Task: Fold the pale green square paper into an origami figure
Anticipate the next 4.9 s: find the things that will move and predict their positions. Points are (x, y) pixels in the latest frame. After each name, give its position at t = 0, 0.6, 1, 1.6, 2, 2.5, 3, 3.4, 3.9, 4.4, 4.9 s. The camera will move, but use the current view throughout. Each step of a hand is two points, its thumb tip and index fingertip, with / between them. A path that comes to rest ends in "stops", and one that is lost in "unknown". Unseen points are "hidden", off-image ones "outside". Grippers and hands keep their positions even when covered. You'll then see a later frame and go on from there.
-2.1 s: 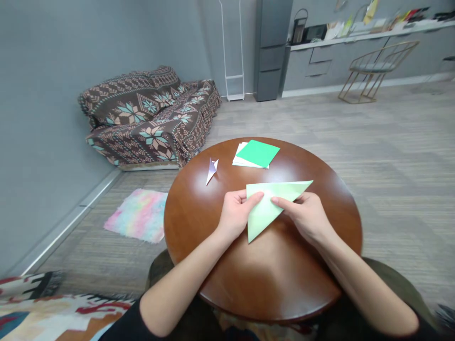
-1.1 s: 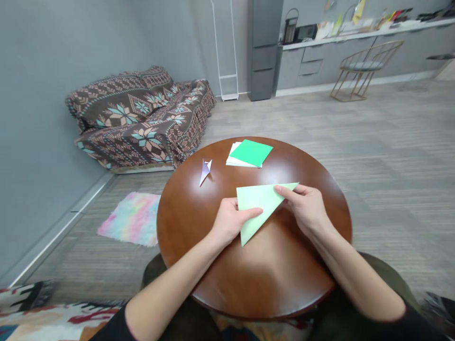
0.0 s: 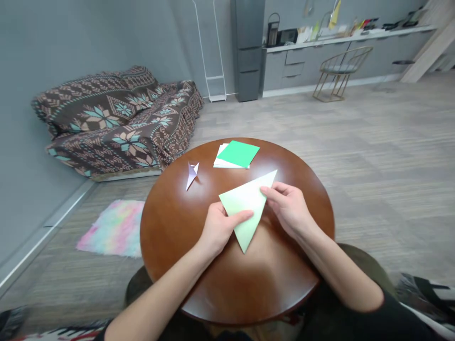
pale green origami paper: (247, 205) (252, 252) (251, 249) (251, 254) (252, 266) (254, 251) (249, 241) (248, 239) (256, 249) (242, 231) (241, 225)
left hand: (253, 214)/(249, 206) (250, 210)/(249, 215) (247, 207)/(245, 213) (246, 206)/(242, 213) (231, 194)/(230, 201) (241, 203)/(240, 208) (234, 196)/(232, 203) (246, 206)/(240, 212) (244, 203)/(237, 212) (230, 192)/(224, 200) (246, 207)/(240, 208)
right hand: (262, 188)/(266, 195) (243, 225)/(255, 231) (239, 220)/(247, 227) (239, 223)/(249, 232) (234, 232)/(247, 240) (240, 219)/(243, 224) (241, 213)/(244, 220) (243, 213)/(244, 217) (245, 212)/(245, 216) (248, 214)/(248, 218) (249, 213)/(248, 215)

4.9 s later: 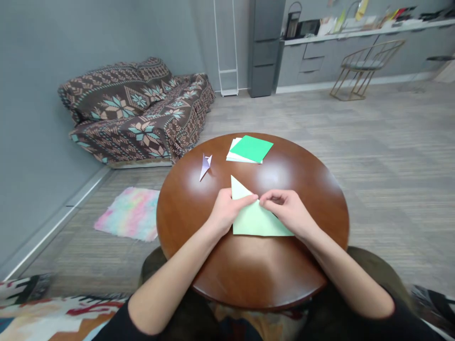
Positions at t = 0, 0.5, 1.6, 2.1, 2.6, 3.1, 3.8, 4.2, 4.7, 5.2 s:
pale green origami paper: (254, 216) (237, 200) (254, 239) (254, 248) (254, 249) (257, 218) (261, 203) (251, 195) (250, 190) (260, 191)
left hand: (260, 199)/(253, 200) (238, 180)/(233, 184) (266, 223)/(261, 219) (267, 233)/(254, 229) (268, 234)/(255, 229) (251, 188)/(247, 192) (248, 188)/(256, 191) (239, 179)/(252, 183) (256, 203)/(259, 189) (275, 216)/(274, 197)
right hand: (262, 205)/(261, 208) (271, 204)/(270, 208) (257, 208)/(261, 210) (270, 189)/(274, 193) (264, 194)/(266, 197) (260, 203)/(263, 209) (267, 193)/(271, 196) (256, 210)/(256, 191) (265, 200)/(260, 201) (264, 199)/(269, 201)

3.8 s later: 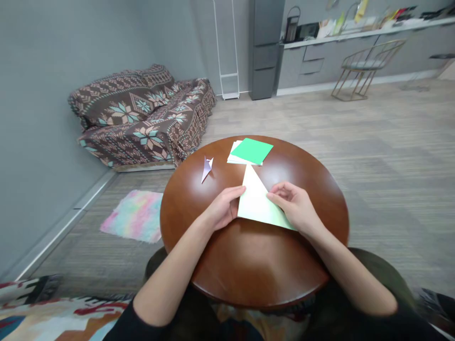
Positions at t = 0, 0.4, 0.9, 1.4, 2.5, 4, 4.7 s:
pale green origami paper: (260, 204) (251, 196) (249, 191) (259, 192) (253, 194) (259, 195) (261, 194)
left hand: (248, 190)/(256, 193) (239, 181)/(252, 185) (255, 204)/(258, 190) (274, 217)/(274, 198) (241, 183)/(248, 182) (253, 195)/(249, 184) (254, 192)/(248, 197)
right hand: (266, 195)/(271, 197) (256, 211)/(256, 193) (265, 201)/(260, 202) (263, 200)/(268, 202) (275, 192)/(269, 185) (266, 199)/(269, 187) (270, 194)/(270, 193)

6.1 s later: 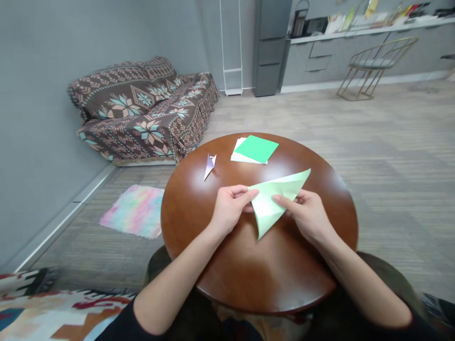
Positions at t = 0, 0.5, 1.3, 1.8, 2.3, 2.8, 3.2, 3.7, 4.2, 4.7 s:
pale green origami paper: (272, 198) (273, 199) (278, 205) (282, 235) (277, 238) (278, 239) (278, 239) stops
left hand: (259, 190)/(258, 196) (261, 194)/(259, 186) (264, 197)/(263, 188) (272, 204)/(269, 208) (266, 198)/(264, 201) (266, 199)/(264, 200) (267, 198)/(264, 200) (266, 197)/(264, 200) (261, 194)/(261, 195) (266, 197)/(262, 203)
right hand: (275, 198)/(274, 196) (275, 198)/(275, 198) (283, 191)/(283, 190) (270, 202)/(275, 206) (263, 208)/(265, 215) (264, 210)/(270, 216) (262, 211)/(269, 217) (262, 213)/(268, 216) (261, 215)/(266, 219) (260, 215)/(265, 218)

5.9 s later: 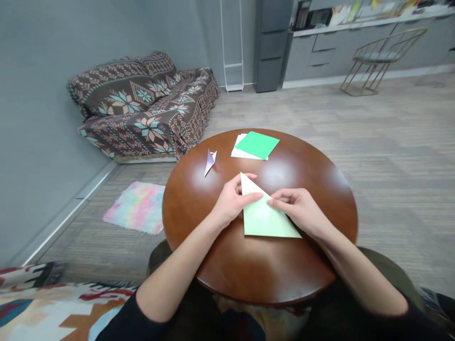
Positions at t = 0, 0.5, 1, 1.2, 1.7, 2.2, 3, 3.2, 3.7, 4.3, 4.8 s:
pale green origami paper: (262, 216) (276, 187) (259, 211) (256, 194) (262, 195) (261, 197) (262, 196) (261, 196) stops
left hand: (264, 194)/(255, 179) (261, 197)/(259, 186) (265, 209)/(267, 202) (262, 190)/(261, 184) (265, 192)/(264, 184) (264, 193)/(261, 187) (264, 193)/(260, 188) (264, 193)/(261, 187) (264, 192)/(261, 187) (264, 193)/(260, 188) (260, 188)/(254, 184)
right hand: (268, 204)/(269, 207) (293, 178)/(305, 171) (271, 198)/(283, 182) (267, 198)/(272, 193) (276, 188)/(277, 196) (276, 189)/(280, 198) (282, 185)/(284, 191) (278, 187)/(281, 190) (277, 190)/(278, 195) (280, 186)/(280, 190) (264, 207)/(258, 203)

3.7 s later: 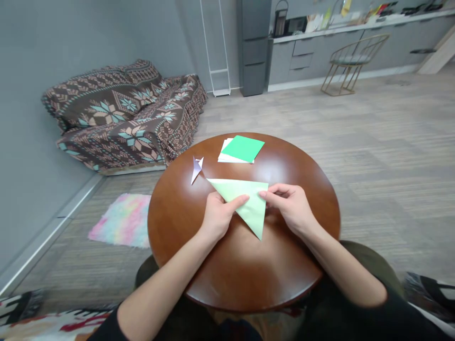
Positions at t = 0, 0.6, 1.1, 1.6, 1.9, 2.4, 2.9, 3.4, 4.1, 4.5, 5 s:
pale green origami paper: (245, 201) (246, 202) (245, 199) (246, 200) (252, 197) (249, 198) (255, 192) (244, 201) (261, 243) (260, 248) (262, 254)
left hand: (248, 197)/(246, 192) (248, 198)/(245, 193) (244, 194)/(240, 190) (224, 181)/(222, 179) (196, 168)/(203, 171) (226, 181)/(229, 186) (215, 174)/(223, 176) (230, 185)/(230, 185) (255, 205)/(249, 207) (250, 199)/(249, 204) (252, 202)/(245, 205)
right hand: (260, 194)/(263, 199) (262, 191)/(264, 194) (249, 212)/(245, 209) (251, 213)/(250, 215) (255, 209)/(254, 212) (252, 211)/(250, 211) (257, 205)/(255, 206) (270, 204)/(259, 208) (250, 204)/(253, 211) (248, 207)/(254, 215) (249, 209)/(251, 214)

